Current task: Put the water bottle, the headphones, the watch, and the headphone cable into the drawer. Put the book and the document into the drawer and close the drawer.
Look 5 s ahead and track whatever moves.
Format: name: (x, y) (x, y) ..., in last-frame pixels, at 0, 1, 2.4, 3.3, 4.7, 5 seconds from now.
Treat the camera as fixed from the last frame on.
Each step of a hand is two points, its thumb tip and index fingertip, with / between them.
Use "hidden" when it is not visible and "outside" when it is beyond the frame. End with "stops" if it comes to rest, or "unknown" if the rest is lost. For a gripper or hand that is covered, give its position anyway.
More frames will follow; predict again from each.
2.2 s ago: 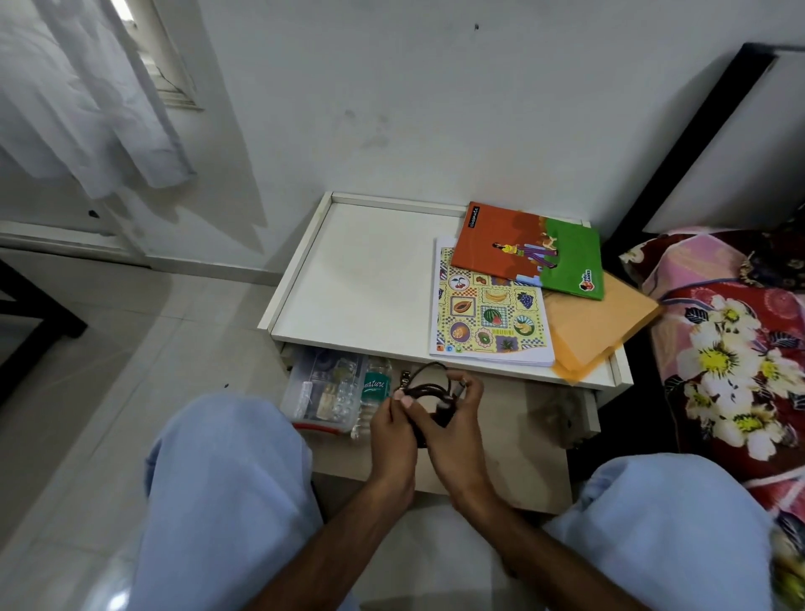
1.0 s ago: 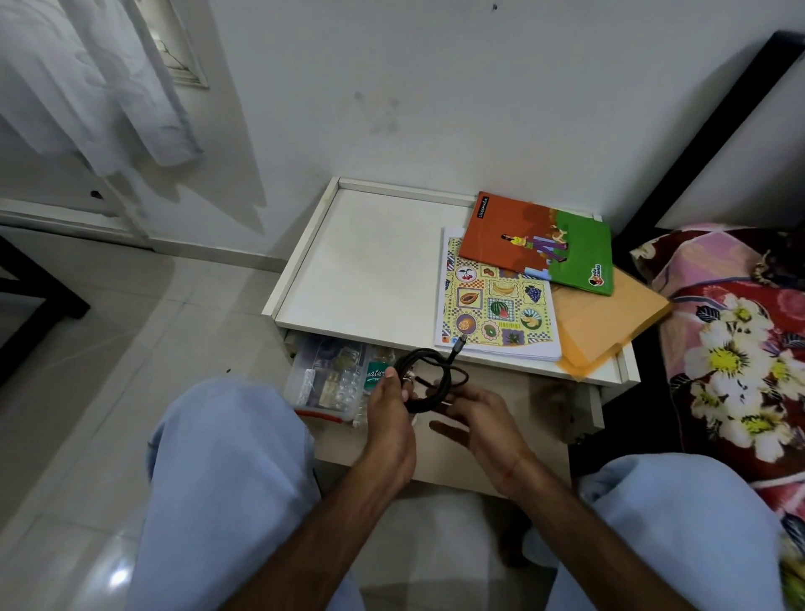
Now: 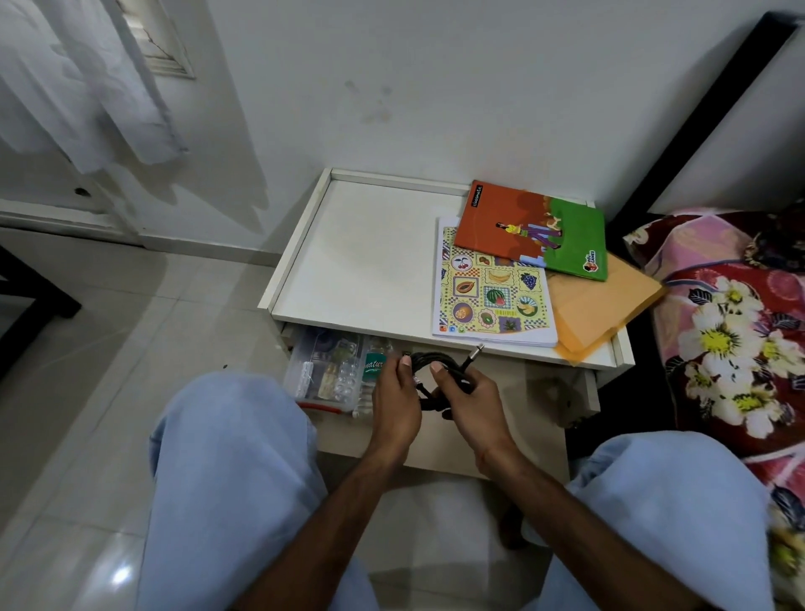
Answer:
black coiled cable: (434, 380) (451, 371) (431, 404) (428, 377) (432, 364) (432, 364)
red and green notebook: (532, 229) (532, 229) (532, 229) (532, 229) (514, 223) (469, 244)
fruit-patterned notebook: (494, 287) (494, 287) (494, 287) (494, 287) (457, 289) (425, 304)
left hand: (403, 356)/(416, 367) (443, 382)/(447, 371) (423, 420)/(421, 417) (420, 410)/(418, 401) (403, 295)/(409, 293) (401, 299)/(415, 289)
right hand: (435, 365)/(434, 367) (453, 351)/(448, 364) (444, 420)/(443, 419) (439, 388)/(447, 389) (566, 273)/(560, 259) (442, 289)/(447, 273)

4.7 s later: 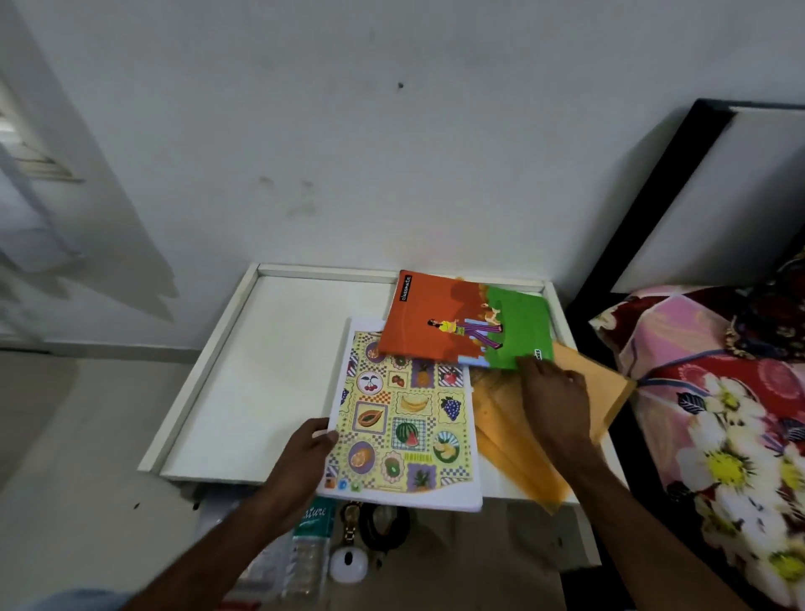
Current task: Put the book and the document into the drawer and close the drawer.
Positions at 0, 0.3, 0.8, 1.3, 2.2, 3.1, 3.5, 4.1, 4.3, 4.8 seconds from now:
red and green notebook: (467, 324) (409, 375) (403, 410) (382, 359) (308, 372) (305, 380) stops
fruit-patterned notebook: (405, 416) (366, 441) (379, 281) (383, 263) hidden hidden hidden hidden hidden hidden
orange document folder: (535, 409) (535, 409) (535, 409) (535, 409) (496, 376) (528, 531) outside outside (504, 604) (485, 585)
left hand: (336, 433)/(344, 428) (333, 437)/(351, 424) (362, 423)/(362, 394) (311, 398)/(300, 354) (244, 401)/(242, 376) (420, 518)/(417, 448) outside (428, 576)/(435, 548) (440, 580)/(433, 541) (432, 589)/(430, 552)
right hand: (535, 381)/(525, 361) (379, 436)/(385, 411) (438, 392)/(473, 367) (435, 411)/(445, 374) (459, 407)/(473, 377) (600, 485)/(592, 456) outside (593, 608)/(580, 606) (546, 573)/(543, 556) outside/(488, 555)

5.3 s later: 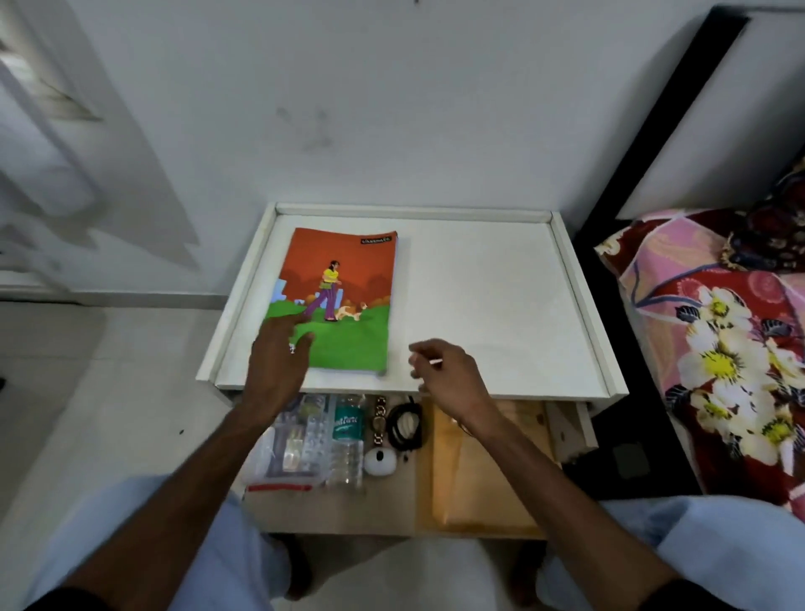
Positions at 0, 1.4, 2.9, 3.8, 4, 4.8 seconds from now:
red and green notebook: (333, 299) (492, 550) (500, 439) (490, 414) stops
light wooden drawer: (402, 471) (402, 471) (402, 471) (407, 443) (405, 439) (405, 415)
left hand: (310, 336)/(309, 321) (400, 499)/(408, 508) (455, 392)/(457, 382) (405, 386)/(416, 331) stops
right hand: (414, 359)/(408, 353) (564, 542)/(603, 559) (456, 485)/(449, 491) (434, 469)/(420, 468) (437, 457)/(424, 459) (442, 407)/(427, 411)

